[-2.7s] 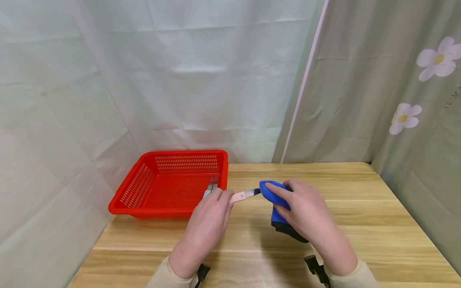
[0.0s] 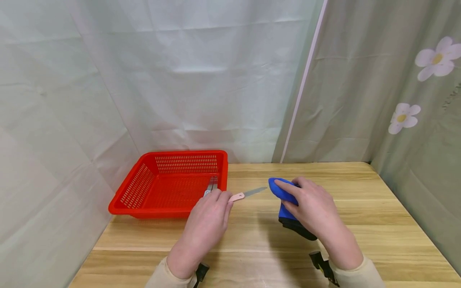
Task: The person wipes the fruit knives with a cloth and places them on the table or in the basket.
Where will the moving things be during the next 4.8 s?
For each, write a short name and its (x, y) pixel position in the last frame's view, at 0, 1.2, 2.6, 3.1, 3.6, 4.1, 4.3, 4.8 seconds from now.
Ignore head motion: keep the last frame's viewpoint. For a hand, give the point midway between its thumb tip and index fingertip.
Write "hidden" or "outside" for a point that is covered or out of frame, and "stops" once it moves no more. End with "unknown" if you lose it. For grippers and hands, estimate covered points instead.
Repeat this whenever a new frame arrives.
blue and black cloth: (287, 207) (279, 210) (274, 215) (279, 211) (285, 209) (276, 213) (269, 216) (268, 218)
left hand: (225, 202) (228, 209) stops
right hand: (272, 194) (263, 197) (256, 203) (263, 198) (270, 195) (258, 199) (252, 205) (251, 206)

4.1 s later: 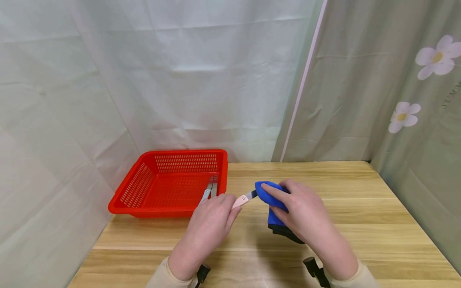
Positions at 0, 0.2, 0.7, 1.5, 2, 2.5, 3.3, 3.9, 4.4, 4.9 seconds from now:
pink-handled fruit knife: (246, 198) (245, 199) (244, 200) (245, 198) (245, 197) (242, 195) (212, 184) (198, 179) (197, 180) (198, 183)
blue and black cloth: (276, 212) (269, 215) (268, 217) (280, 209) (286, 208) (286, 208) (283, 209) (282, 211) (280, 213) (278, 214)
left hand: (230, 209) (230, 210) (230, 210) (230, 210) (230, 210) (226, 207) (195, 197) (181, 192) (184, 192) (185, 196)
right hand: (258, 198) (252, 204) (251, 205) (263, 197) (271, 193) (271, 193) (267, 196) (265, 197) (264, 199) (262, 202)

